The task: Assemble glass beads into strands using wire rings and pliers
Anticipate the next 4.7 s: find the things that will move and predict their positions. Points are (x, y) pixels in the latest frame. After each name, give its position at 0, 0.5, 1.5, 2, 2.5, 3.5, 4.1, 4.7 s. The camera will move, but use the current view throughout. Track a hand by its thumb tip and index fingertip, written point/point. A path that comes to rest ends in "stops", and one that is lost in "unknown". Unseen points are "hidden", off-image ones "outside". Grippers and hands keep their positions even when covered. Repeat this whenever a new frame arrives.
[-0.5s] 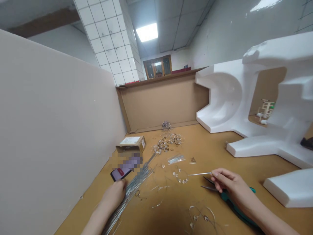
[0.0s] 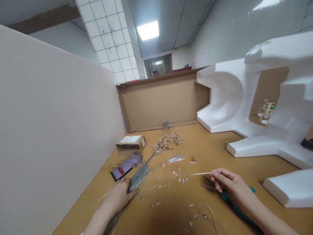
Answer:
short straight silver wire: (201, 174) (197, 178) (179, 155) (180, 154) (181, 153) hidden (185, 158) (193, 171)
left hand: (134, 189)/(131, 187) (174, 186)/(176, 176) (174, 165)/(175, 163) (174, 163)/(175, 161) (176, 158)/(177, 157) (177, 161)/(175, 157) (176, 159)/(178, 163) (186, 171)/(188, 174)

